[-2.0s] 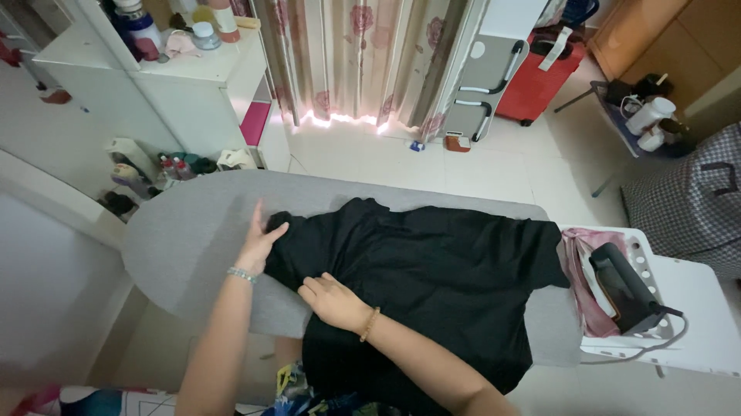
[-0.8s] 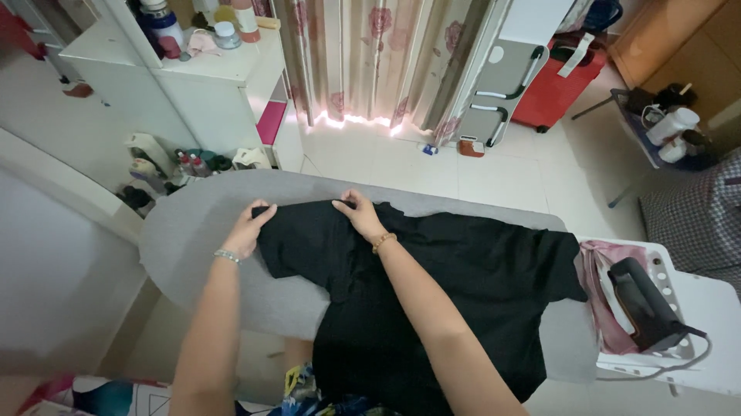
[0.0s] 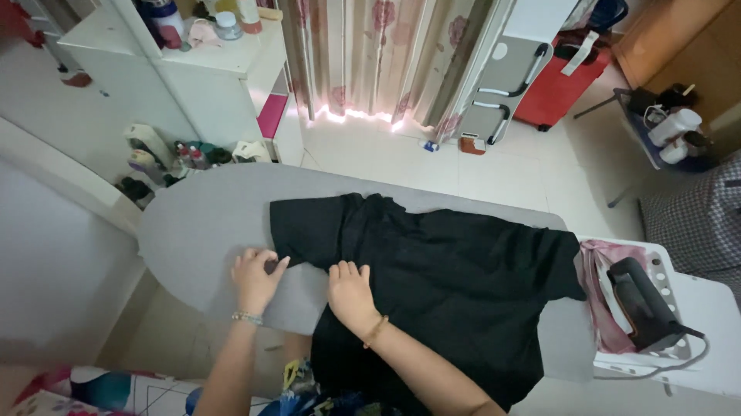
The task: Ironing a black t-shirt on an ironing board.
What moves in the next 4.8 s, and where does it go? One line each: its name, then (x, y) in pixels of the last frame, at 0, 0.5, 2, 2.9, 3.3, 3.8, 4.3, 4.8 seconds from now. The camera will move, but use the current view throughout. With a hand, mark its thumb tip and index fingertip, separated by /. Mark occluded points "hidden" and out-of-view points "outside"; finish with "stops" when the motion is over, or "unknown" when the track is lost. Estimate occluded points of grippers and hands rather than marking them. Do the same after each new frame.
left hand: (288, 259)/(276, 261) (266, 267)/(265, 275) (282, 200)/(266, 202) (276, 212)/(267, 209) (271, 199)/(277, 202) (281, 192)/(278, 194) (340, 222)/(340, 214) (352, 200)/(347, 196)
right hand: (331, 282)/(333, 274) (337, 292)/(335, 289) (336, 199)/(340, 198) (314, 211)/(321, 203) (269, 266)/(273, 268) (318, 246)/(304, 242) (402, 264)/(392, 260) (407, 263)/(408, 267)

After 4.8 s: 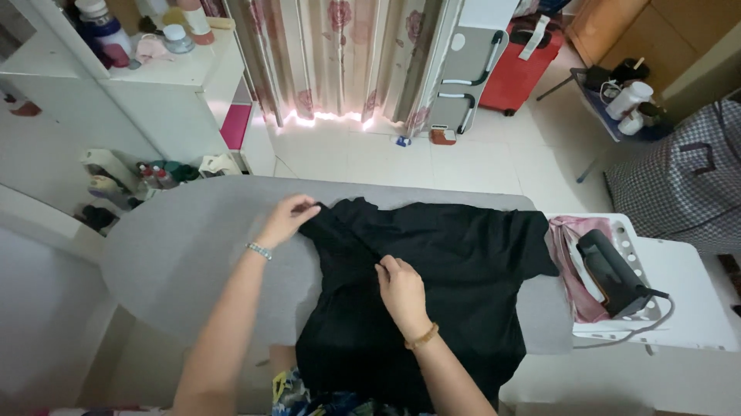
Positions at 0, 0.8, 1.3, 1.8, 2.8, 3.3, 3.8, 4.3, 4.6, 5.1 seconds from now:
left hand: (319, 207)/(314, 203) (223, 209)/(228, 221) (218, 242)/(209, 223) (266, 272)/(262, 249) (292, 267)/(290, 242) (264, 250)/(248, 230) (295, 260)/(298, 236) (290, 248)/(277, 225) (312, 250)/(301, 228) (316, 266)/(307, 241)
right hand: (379, 266)/(381, 269) (237, 300)/(239, 304) (239, 342)/(231, 334) (317, 303)/(321, 265) (293, 227)/(299, 214) (315, 303)/(313, 291) (317, 308)/(316, 287) stops

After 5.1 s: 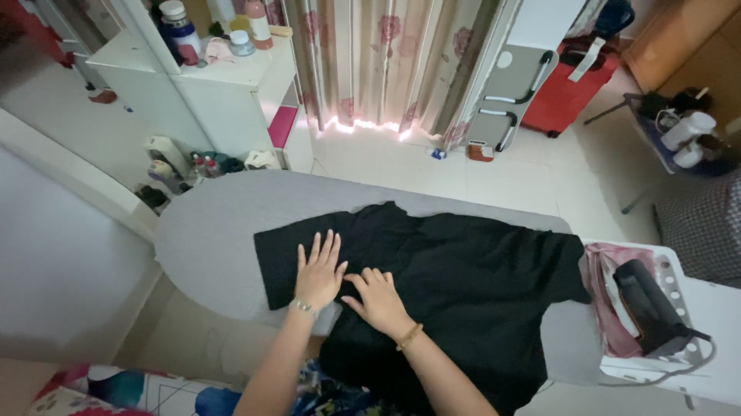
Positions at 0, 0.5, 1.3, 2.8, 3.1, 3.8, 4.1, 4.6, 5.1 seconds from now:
dark grey clothes iron: (647, 306) (647, 306) (642, 300) (288, 232) (291, 232) (304, 233) (302, 232) (303, 253) (299, 266)
left hand: (345, 263)/(339, 237) (261, 256)/(241, 233) (255, 272)/(237, 253) (232, 278)/(230, 258) (232, 276)/(232, 260) (251, 233)/(247, 234) (249, 233)/(246, 234) stops
right hand: (345, 299)/(346, 281) (376, 298)/(376, 274) (655, 288)/(668, 296) (277, 225)/(304, 218) (281, 226)/(303, 214) (298, 236)/(315, 213) (288, 232)/(310, 213) (300, 261)/(303, 231) (301, 278)/(297, 248)

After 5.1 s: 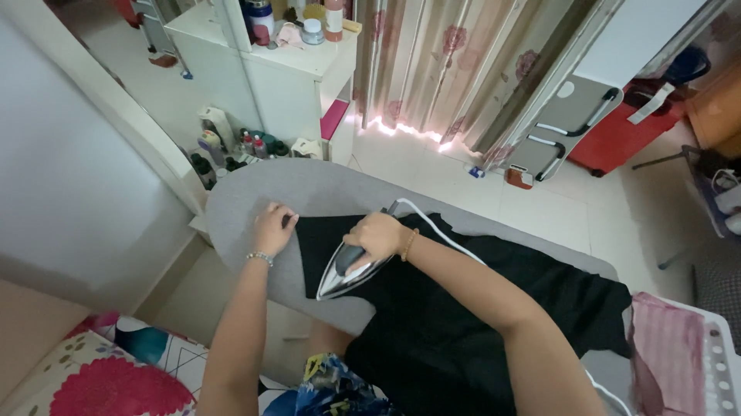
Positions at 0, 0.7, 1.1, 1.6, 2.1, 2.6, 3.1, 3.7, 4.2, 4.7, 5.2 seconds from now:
dark grey clothes iron: (354, 261) (357, 262) (360, 269) (351, 260) (349, 240) (336, 213) (341, 196) (503, 253) (658, 334) outside (698, 381)
left hand: (295, 217)/(293, 218) (295, 217)/(291, 217) (294, 216)/(291, 217) (294, 216)/(291, 216) (294, 215)/(293, 215) (271, 213)/(274, 211) (268, 217)/(273, 213) (343, 244)/(345, 221) (357, 259)/(359, 233) (345, 251)/(338, 223) (341, 249)/(332, 224)
right hand: (348, 273)/(347, 244) (350, 275)/(355, 247) (354, 280)/(361, 254) (339, 268)/(353, 243) (335, 246)/(354, 224) (316, 211)/(340, 200) (325, 196)/(346, 186) (497, 240)/(529, 243) (655, 300)/(697, 341) outside (689, 347)/(717, 381)

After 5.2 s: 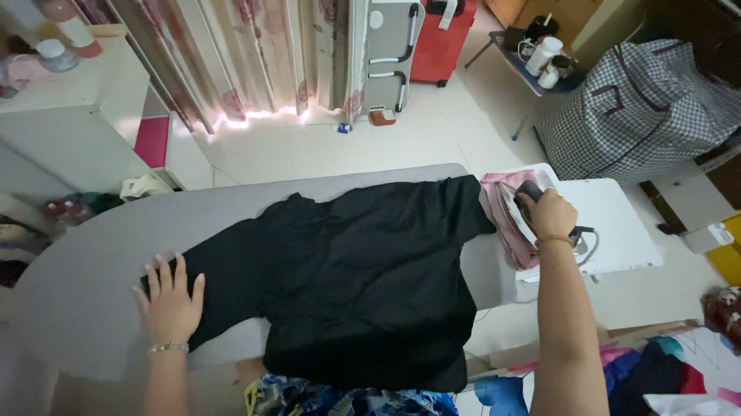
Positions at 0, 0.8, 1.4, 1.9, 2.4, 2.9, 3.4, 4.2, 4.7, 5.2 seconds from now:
black t-shirt: (368, 283) (368, 283) (345, 284) (340, 286) (342, 289) (333, 305) (329, 316) (331, 310) stops
left hand: (200, 278)/(177, 258) (161, 295)/(126, 298) (107, 265)/(101, 286) (115, 341)/(98, 347) (251, 367)/(256, 372) unknown
right hand: (519, 193)/(545, 207) (483, 239)/(497, 242) (441, 277)/(445, 279) (446, 321)/(450, 317) (449, 342)/(439, 339) (456, 370)/(467, 382) (462, 326)/(468, 330) (487, 209)/(499, 210) (439, 221)/(450, 206) (408, 213)/(418, 214)

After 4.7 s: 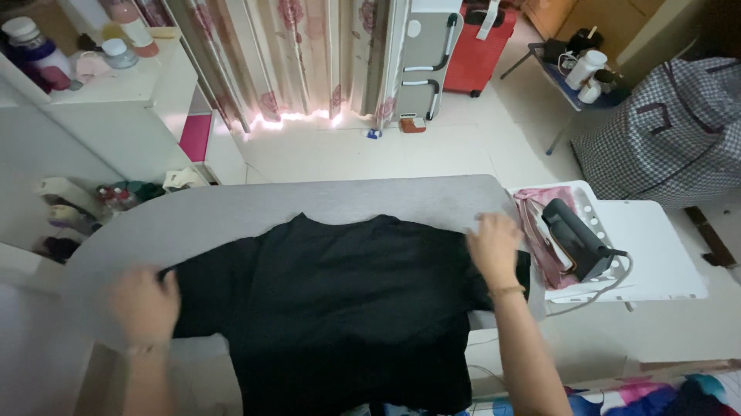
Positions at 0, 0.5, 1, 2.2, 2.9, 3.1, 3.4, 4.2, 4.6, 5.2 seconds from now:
black t-shirt: (351, 314) (353, 313) (354, 315) (354, 304) (352, 301) (353, 303) (349, 300) (355, 293) (352, 296) (355, 299)
left hand: (171, 278)/(159, 276) (256, 243)/(245, 240) (256, 229)/(246, 238) (291, 206)/(283, 206) (200, 261)/(189, 257) (189, 258)/(182, 254) (209, 318)/(196, 324) (239, 332)/(243, 330) (215, 310)/(225, 316) (219, 312)/(215, 327)
right hand: (468, 234)/(481, 220) (437, 223)/(447, 225) (434, 215)/(445, 218) (393, 199)/(401, 200) (460, 306)/(481, 307) (458, 309)/(474, 313) (457, 309)/(466, 313) (473, 305)/(474, 304) (467, 291)/(459, 292) (470, 299)/(472, 299)

